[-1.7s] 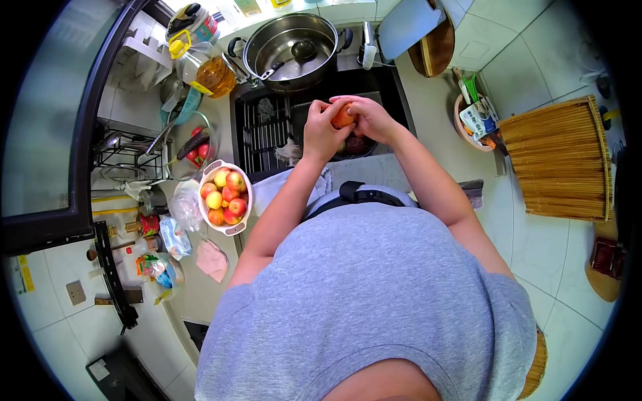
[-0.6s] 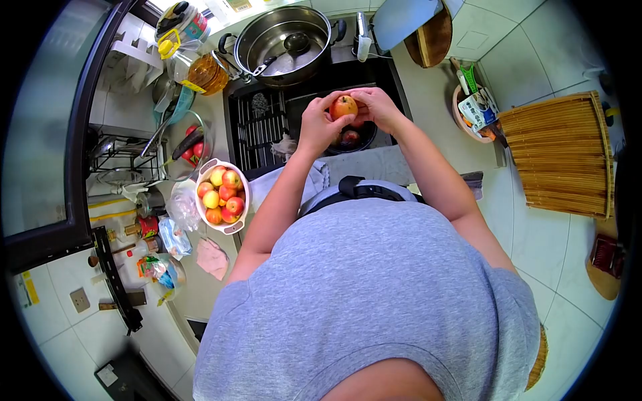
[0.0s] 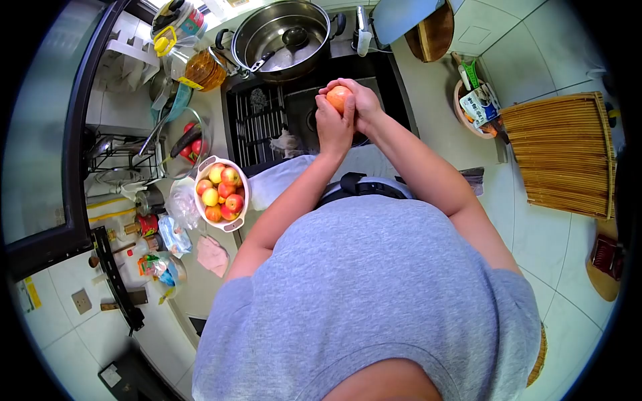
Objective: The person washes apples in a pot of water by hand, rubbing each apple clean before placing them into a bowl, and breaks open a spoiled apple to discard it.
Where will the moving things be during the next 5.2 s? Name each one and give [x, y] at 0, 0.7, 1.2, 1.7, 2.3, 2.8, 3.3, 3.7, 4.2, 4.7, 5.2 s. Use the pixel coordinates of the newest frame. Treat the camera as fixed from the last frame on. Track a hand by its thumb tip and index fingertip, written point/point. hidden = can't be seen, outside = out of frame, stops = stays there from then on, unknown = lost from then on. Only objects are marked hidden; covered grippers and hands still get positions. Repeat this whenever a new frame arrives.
red-yellow apple: [339, 98] [327, 95] [332, 94] [332, 93] [311, 95] [313, 95] [318, 99] [318, 94] [322, 101] [331, 96] [331, 103]
left hand: [350, 95]/[335, 95] [321, 85]/[325, 90] [338, 89]/[328, 97] [321, 85]/[330, 99] [300, 91]/[321, 90] [302, 90]/[323, 89] [296, 91]/[326, 110] [298, 86]/[326, 109] [298, 89]/[327, 114] [341, 93]/[328, 106] [310, 102]/[333, 122]
right hand: [339, 79]/[327, 88] [327, 76]/[319, 84] [330, 75]/[324, 85] [332, 70]/[324, 80] [312, 83]/[298, 85] [311, 80]/[303, 86] [311, 103]/[306, 96] [322, 100]/[304, 85] [322, 98]/[306, 89] [334, 64]/[329, 77] [325, 97]/[324, 95]

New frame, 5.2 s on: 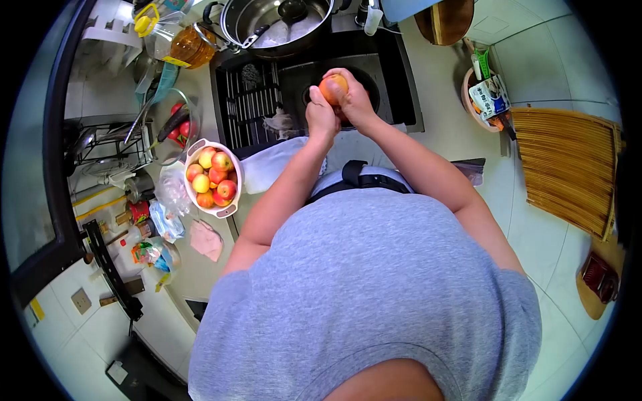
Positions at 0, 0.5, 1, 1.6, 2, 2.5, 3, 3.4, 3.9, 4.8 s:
red-yellow apple: [334, 89] [350, 96] [341, 102] [341, 95] [295, 107] [204, 192] [182, 172] [189, 160] stops
left hand: [309, 85]/[334, 107] [338, 109]/[331, 95] [329, 111]/[328, 97] [345, 112]/[332, 88] [306, 116]/[284, 99] [215, 188]/[196, 195] [190, 171]/[174, 171] [191, 162]/[182, 163] [207, 137]/[198, 128] [309, 124]/[309, 119]
right hand: [328, 82]/[327, 78] [343, 99]/[351, 84] [335, 109]/[339, 96] [334, 106]/[334, 91] [331, 97]/[326, 85] [345, 103]/[346, 93] [347, 100]/[346, 91] [357, 105]/[356, 97] [366, 102]/[367, 93] [341, 124]/[342, 112]

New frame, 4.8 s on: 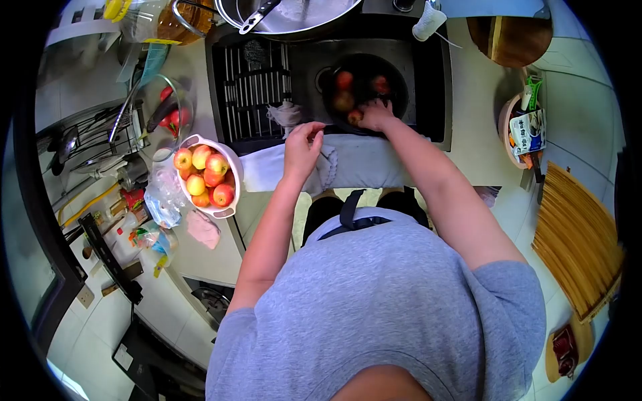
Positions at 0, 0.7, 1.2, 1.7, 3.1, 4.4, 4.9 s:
red apple with yellow patch: hidden [347, 106] [354, 113] [352, 114] [330, 102] [357, 130] [357, 138]
left hand: [321, 134]/[322, 126] [355, 108]/[347, 93] [371, 127]/[354, 91] [368, 136]/[359, 101] [317, 90]/[341, 96] [338, 108]/[365, 141] [325, 113]/[360, 132]
right hand: [358, 123]/[360, 107] [354, 120]/[346, 94] [365, 116]/[358, 89] [356, 106]/[352, 87] [366, 94]/[374, 68] [352, 91]/[338, 102] [359, 132]/[329, 120]

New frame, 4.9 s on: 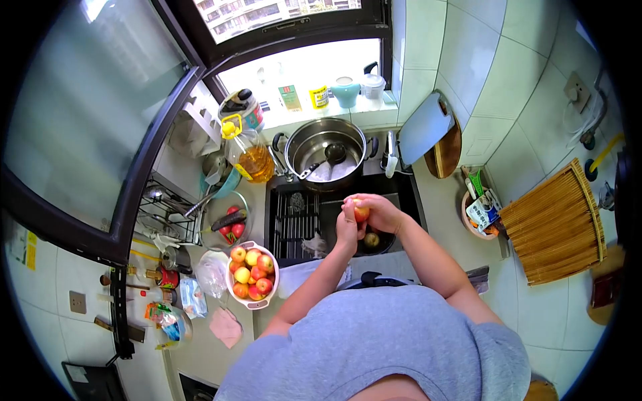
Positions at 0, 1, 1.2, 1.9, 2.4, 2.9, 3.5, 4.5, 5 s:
left hand: [346, 199]/[361, 215] [336, 196]/[354, 219] [348, 201]/[360, 218] [351, 198]/[364, 212] [343, 202]/[355, 207] [365, 210]/[351, 203] [337, 202]/[360, 221] [345, 202]/[358, 222] [352, 204]/[361, 217]
right hand: [359, 204]/[347, 203] [355, 198]/[343, 201] [355, 194]/[348, 201] [359, 197]/[352, 203] [348, 200]/[343, 202] [356, 197]/[354, 207] [343, 207]/[342, 205] [356, 206]/[347, 206] [363, 213]/[350, 205]

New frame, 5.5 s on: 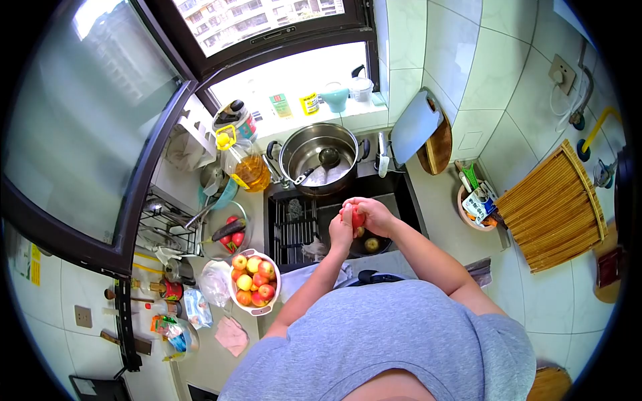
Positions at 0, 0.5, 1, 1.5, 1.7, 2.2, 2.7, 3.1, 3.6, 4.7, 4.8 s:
red apple with yellow patch: [354, 217] [352, 215] [346, 212] [352, 219] [355, 232] [372, 233] [370, 231] [367, 230] [284, 253] [250, 294] [249, 294]
left hand: [349, 204]/[357, 218] [340, 202]/[356, 220] [332, 207]/[349, 216] [353, 213]/[353, 223] [335, 225]/[356, 235] [357, 240]/[355, 231] [355, 245]/[356, 241] [363, 239]/[358, 222] [290, 256]/[271, 247] [256, 299]/[237, 291] [251, 295]/[234, 287]
right hand: [357, 214]/[346, 209] [350, 211]/[342, 210] [345, 200]/[339, 204] [356, 203]/[345, 214] [348, 227]/[351, 221] [370, 236]/[368, 221] [362, 235]/[362, 228] [363, 240]/[366, 226] [367, 231]/[366, 227] [372, 239]/[369, 235] [374, 238]/[371, 232]

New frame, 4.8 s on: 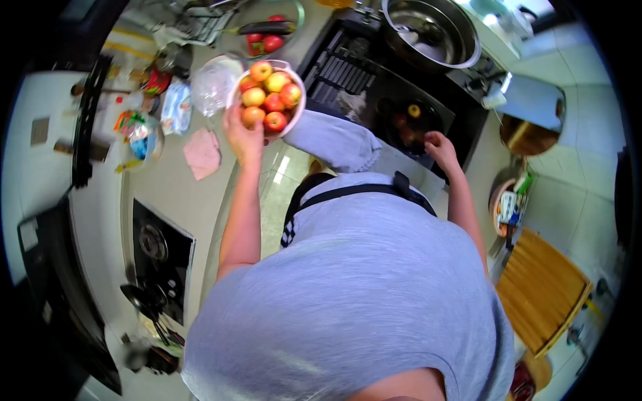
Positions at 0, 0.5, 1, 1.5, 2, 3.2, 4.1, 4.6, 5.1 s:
red apple with pale patch: hidden hidden [408, 117] [421, 117] [439, 126] [440, 116] [452, 127] [460, 122] [459, 123]
left hand: [256, 121]/[240, 103] [382, 107]/[388, 97] [369, 121]/[372, 117] [421, 128]/[416, 109] [441, 140]/[446, 115] [449, 126]/[442, 107] [456, 104]/[451, 133] [453, 104]/[454, 113] [448, 99]/[452, 128]
right hand: [426, 146]/[426, 137] [423, 141]/[431, 130] [404, 114]/[415, 113] [419, 132]/[425, 106] [446, 124]/[440, 115] [457, 123]/[448, 109] [458, 102]/[446, 105] [463, 112]/[456, 105] [469, 123]/[460, 108]

